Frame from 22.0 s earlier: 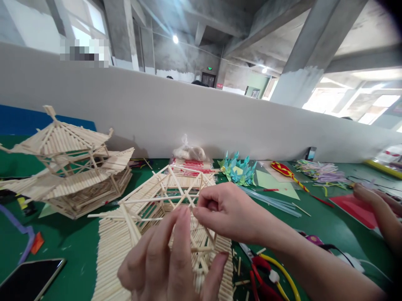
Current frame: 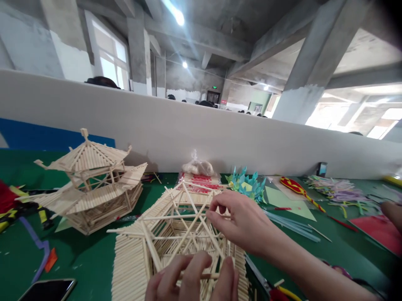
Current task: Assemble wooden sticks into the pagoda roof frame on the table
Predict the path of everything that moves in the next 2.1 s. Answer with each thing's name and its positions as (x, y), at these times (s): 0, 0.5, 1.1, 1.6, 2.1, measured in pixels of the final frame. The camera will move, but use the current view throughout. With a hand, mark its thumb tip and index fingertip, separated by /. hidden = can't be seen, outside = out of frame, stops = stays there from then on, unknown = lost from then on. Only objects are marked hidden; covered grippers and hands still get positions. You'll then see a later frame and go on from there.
right hand: (213, 213)/(214, 218) (202, 213)/(209, 222) (202, 213)/(209, 221) (201, 213)/(209, 222) (206, 207)/(222, 222)

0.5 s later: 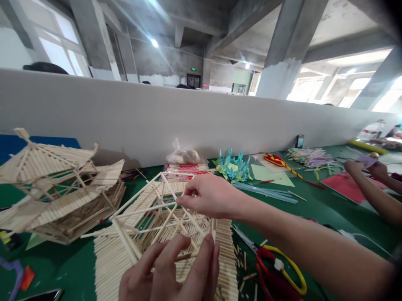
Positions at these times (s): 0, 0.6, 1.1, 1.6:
left hand: (194, 244)/(208, 237) (193, 243)/(204, 236) (194, 240)/(207, 237) (182, 253)/(198, 243)
right hand: (179, 201)/(189, 208) (179, 201)/(189, 207) (179, 202)/(189, 208) (183, 194)/(200, 205)

